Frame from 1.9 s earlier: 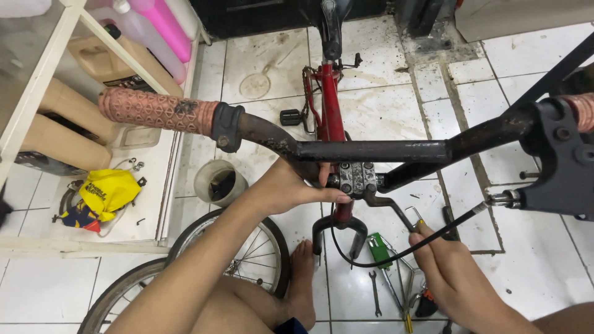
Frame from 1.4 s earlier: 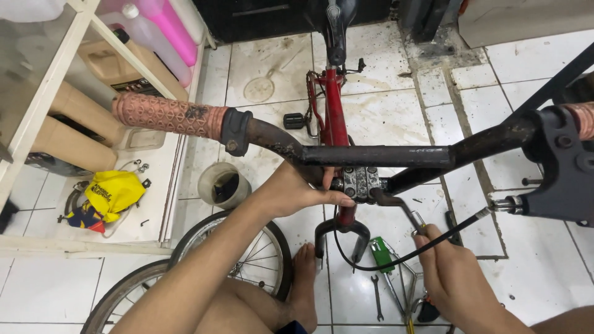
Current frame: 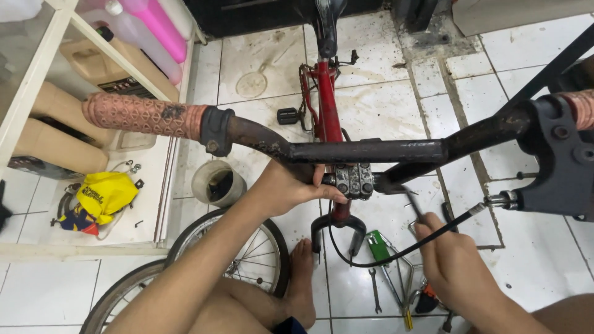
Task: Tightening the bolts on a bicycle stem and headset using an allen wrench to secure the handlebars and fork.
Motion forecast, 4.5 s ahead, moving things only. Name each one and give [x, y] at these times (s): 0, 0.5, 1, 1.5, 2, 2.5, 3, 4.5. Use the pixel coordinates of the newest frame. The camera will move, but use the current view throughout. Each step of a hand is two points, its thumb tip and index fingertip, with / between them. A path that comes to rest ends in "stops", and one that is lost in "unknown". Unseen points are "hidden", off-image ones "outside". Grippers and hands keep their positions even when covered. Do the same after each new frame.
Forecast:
long dark offset ring wrench: [418, 212] [407, 211] [409, 213] [409, 213] [409, 211] [407, 210] [412, 211] [425, 228]
left hand: [345, 201]/[313, 186] [341, 198]/[313, 185] [342, 197]/[311, 187] [346, 197]/[310, 187] [347, 196]/[311, 187] [343, 193]/[310, 188] [342, 203]/[308, 186] [282, 173]/[317, 187]
right hand: [414, 229]/[419, 249] [413, 226]/[422, 253] [415, 227]/[424, 255] [414, 226]/[421, 255] [414, 226]/[424, 253] [412, 225]/[421, 253] [417, 224]/[417, 245] [427, 237]/[431, 268]

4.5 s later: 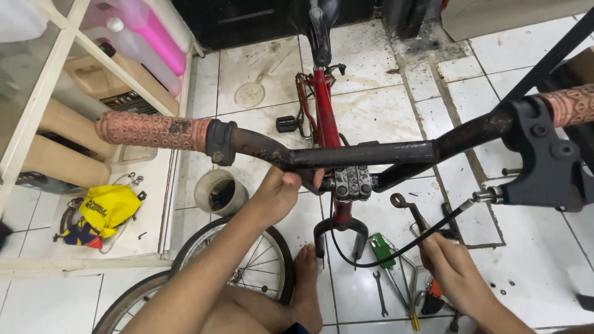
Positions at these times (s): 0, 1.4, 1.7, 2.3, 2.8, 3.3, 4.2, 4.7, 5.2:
red bicycle frame with handlebars and fork: [329, 133] [330, 127] [336, 124] [342, 160] [351, 147] [352, 137] [387, 153] [391, 153] [366, 159]
long dark offset ring wrench: [423, 227] [416, 306] stops
left hand: [286, 176]/[318, 190] [341, 168]/[356, 162] [344, 164]/[345, 170] [362, 213]/[343, 201] [361, 236]/[355, 221] [378, 220]/[357, 230] [394, 218]/[374, 226] [368, 214]/[356, 223] [330, 207]/[313, 201]
right hand: [426, 236]/[432, 266] [434, 309]/[440, 298] [347, 183]/[375, 130] [352, 170]/[377, 154] [377, 168]/[391, 159] [382, 154]/[396, 144] [493, 147]/[487, 143] [519, 140]/[525, 159] [505, 157]/[517, 183]

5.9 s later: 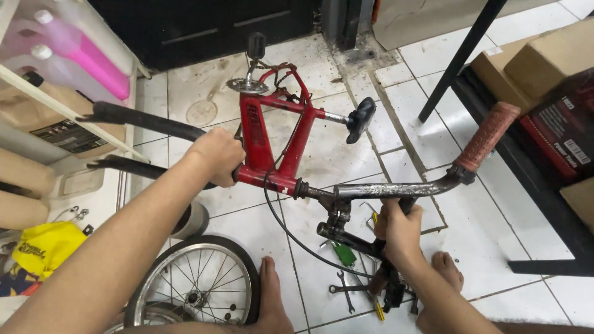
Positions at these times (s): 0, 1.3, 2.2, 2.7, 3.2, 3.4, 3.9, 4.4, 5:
red bicycle frame with handlebars and fork: [269, 153] [255, 174] [254, 187] [249, 184] [240, 181] [239, 180] [236, 179] [241, 153] [249, 142]
left hand: [232, 179]/[228, 164] [217, 193]/[210, 186] [210, 213]/[216, 196] [210, 214]/[213, 199] [207, 208]/[212, 197] [210, 221]/[192, 207] [177, 192]/[208, 184] [191, 158]/[214, 155] [201, 145]/[222, 149]
right hand: [384, 192]/[390, 217] [343, 246]/[352, 256] [273, 276]/[291, 280] [256, 239]/[259, 194] [249, 239]/[250, 191] [246, 239]/[248, 191] [246, 235]/[248, 188] [251, 216]/[252, 171] [251, 211]/[253, 158]

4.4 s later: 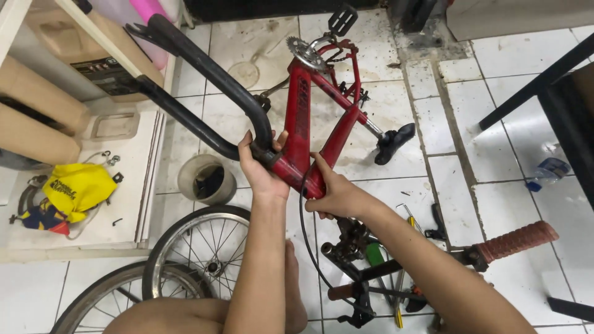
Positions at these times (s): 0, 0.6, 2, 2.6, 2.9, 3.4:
red bicycle frame with handlebars and fork: [304, 135] [321, 124] [356, 127] [380, 139] [394, 136] [395, 147]
left hand: [249, 131]/[273, 132] [268, 118]/[291, 128] [361, 134]/[363, 136] [397, 148]/[397, 154] [395, 147]/[396, 153] [386, 147]/[385, 150]
right hand: [306, 208]/[309, 157] [309, 204]/[318, 143] [339, 191]/[349, 146] [355, 202]/[361, 164] [426, 188]/[428, 175] [412, 243]/[434, 227]

